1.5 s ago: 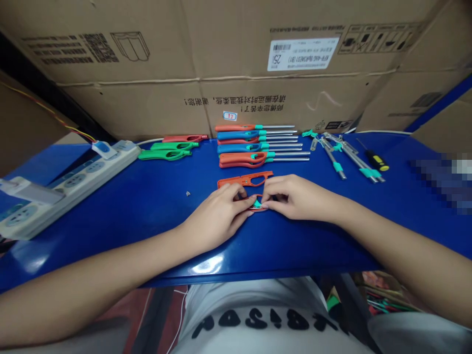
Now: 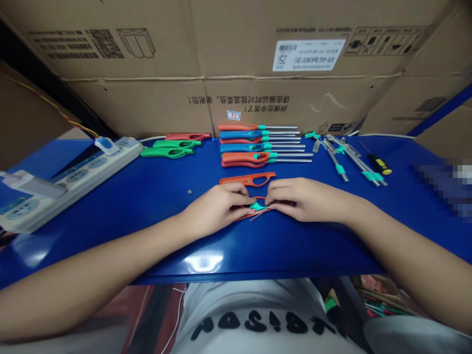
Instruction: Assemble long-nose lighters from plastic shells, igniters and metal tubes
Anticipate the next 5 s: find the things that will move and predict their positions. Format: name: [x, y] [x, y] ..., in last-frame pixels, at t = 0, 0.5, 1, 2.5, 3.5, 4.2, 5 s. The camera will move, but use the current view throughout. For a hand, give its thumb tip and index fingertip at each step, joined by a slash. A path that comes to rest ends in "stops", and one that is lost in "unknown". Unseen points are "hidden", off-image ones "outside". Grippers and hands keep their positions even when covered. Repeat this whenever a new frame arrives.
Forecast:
orange lighter body with green trigger and metal tube: [251, 209] [251, 210] [251, 209] [252, 209] [253, 208] [254, 208] [258, 202]
left hand: [255, 211]/[258, 208] [254, 211]/[258, 207] [254, 212]/[258, 207] [254, 211]/[259, 205] [253, 209]/[261, 203] [246, 217]/[260, 204] [250, 212]/[263, 195]
right hand: [274, 206]/[269, 211] [277, 209]/[273, 211] [272, 208]/[271, 211] [278, 202]/[277, 203] [282, 199]/[274, 201] [336, 147]/[335, 143] [333, 136]/[335, 139]

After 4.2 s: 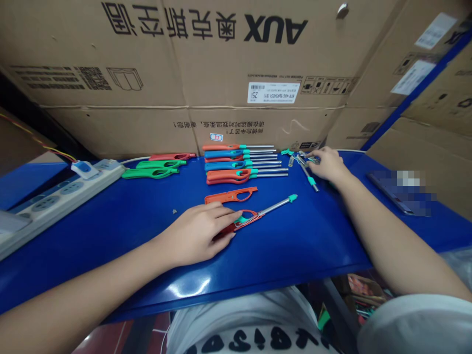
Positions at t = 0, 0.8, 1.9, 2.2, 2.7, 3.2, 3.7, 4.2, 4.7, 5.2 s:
small clear lighter gas tank: hidden [303, 147] [242, 190] [232, 201] [234, 208] [234, 210] stops
left hand: [232, 232]/[244, 218] [235, 227]/[246, 209] [240, 215]/[243, 192] [239, 206]/[243, 199] [243, 216]/[236, 212] [242, 217]/[234, 213] [244, 218]/[236, 214] [242, 219]/[239, 214] stops
right hand: [308, 162]/[306, 158] [303, 153]/[305, 155] [245, 203]/[248, 202] [240, 222]/[241, 216] [248, 222]/[247, 220] [247, 220]/[246, 216] [247, 215]/[242, 212] [247, 213]/[248, 216] stops

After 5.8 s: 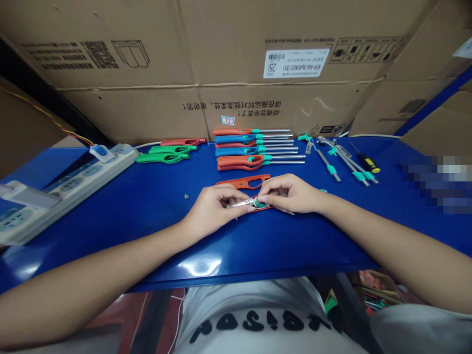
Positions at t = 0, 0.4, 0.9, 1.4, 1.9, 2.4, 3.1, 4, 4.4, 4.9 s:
left hand: [256, 208]/[253, 201] [256, 208]/[252, 203] [254, 206]/[250, 200] [254, 204]/[251, 200] [255, 203]/[252, 201] [254, 203]/[252, 200] [254, 203]/[251, 201] [253, 203]/[251, 201] [247, 204]/[248, 196] [241, 212]/[244, 208]
right hand: [260, 202]/[259, 204] [258, 202]/[258, 205] [259, 195]/[262, 199] [258, 194]/[260, 197] [256, 196]/[258, 198] [256, 191]/[261, 195] [254, 191]/[261, 197] [251, 193]/[259, 198] [256, 178]/[261, 192] [260, 174]/[263, 188]

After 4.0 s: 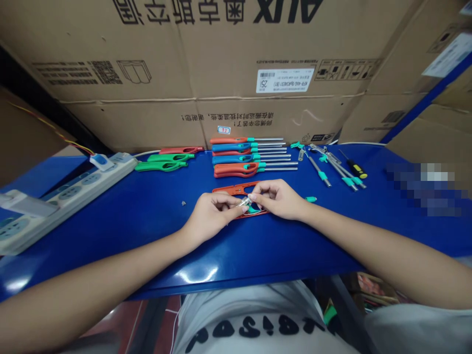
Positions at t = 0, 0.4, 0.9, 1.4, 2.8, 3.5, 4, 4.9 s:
small clear lighter gas tank: [243, 204] [237, 206] [234, 212] stops
left hand: [248, 209]/[247, 207] [243, 210]/[244, 202] [238, 217]/[240, 214] [240, 212]/[243, 213] [239, 218]/[241, 218] stops
right hand: [246, 199]/[254, 203] [251, 185]/[256, 198] [255, 181]/[258, 194] [254, 183]/[258, 195] [259, 225]/[244, 220] [262, 229]/[245, 218] [260, 220]/[247, 213] [259, 220]/[245, 216]

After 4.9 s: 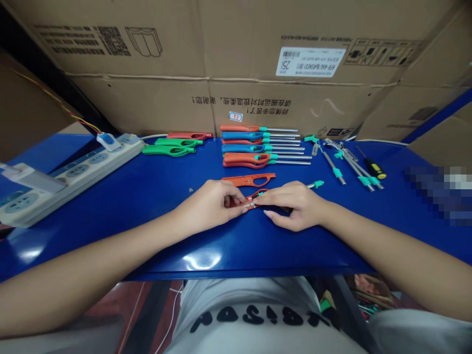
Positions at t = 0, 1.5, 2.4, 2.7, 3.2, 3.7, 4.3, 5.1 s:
orange lighter body with green trigger and metal tube: [250, 202] [255, 202] [258, 201] stops
left hand: [248, 209]/[248, 207] [248, 207]/[252, 200] [249, 210]/[269, 207] [250, 209]/[268, 206] stops
right hand: [268, 213]/[255, 208] [276, 201]/[274, 201] [278, 205]/[273, 206] [276, 201]/[272, 201] [279, 203]/[274, 201] [280, 199]/[275, 198] [277, 198]/[279, 200] [279, 184]/[264, 183]

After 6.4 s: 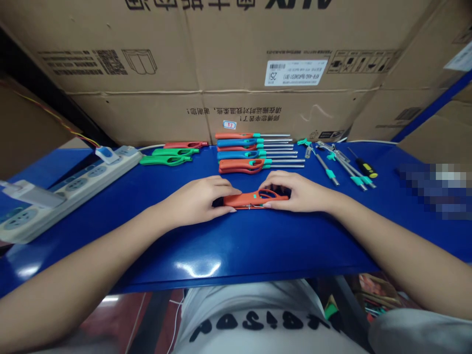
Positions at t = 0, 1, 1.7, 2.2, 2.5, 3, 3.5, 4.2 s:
orange lighter body with green trigger and metal tube: [252, 206] [251, 206] [252, 188] [252, 197] [253, 183] [255, 190] [251, 193] [251, 205]
orange plastic shell half: [251, 199] [250, 202] [251, 185] [252, 193] [254, 181] [255, 188] [251, 190] [251, 202]
left hand: [233, 209]/[241, 196] [235, 211]/[238, 203] [237, 197]/[237, 189] [246, 205]/[240, 201] [238, 193]/[238, 188] [239, 199]/[242, 182] [244, 206]/[245, 194] [246, 211]/[239, 210]
right hand: [267, 208]/[260, 193] [265, 209]/[260, 198] [271, 191]/[268, 188] [259, 199]/[259, 195] [270, 187]/[269, 182] [271, 188]/[273, 188] [272, 192]/[266, 189] [258, 207]/[255, 199]

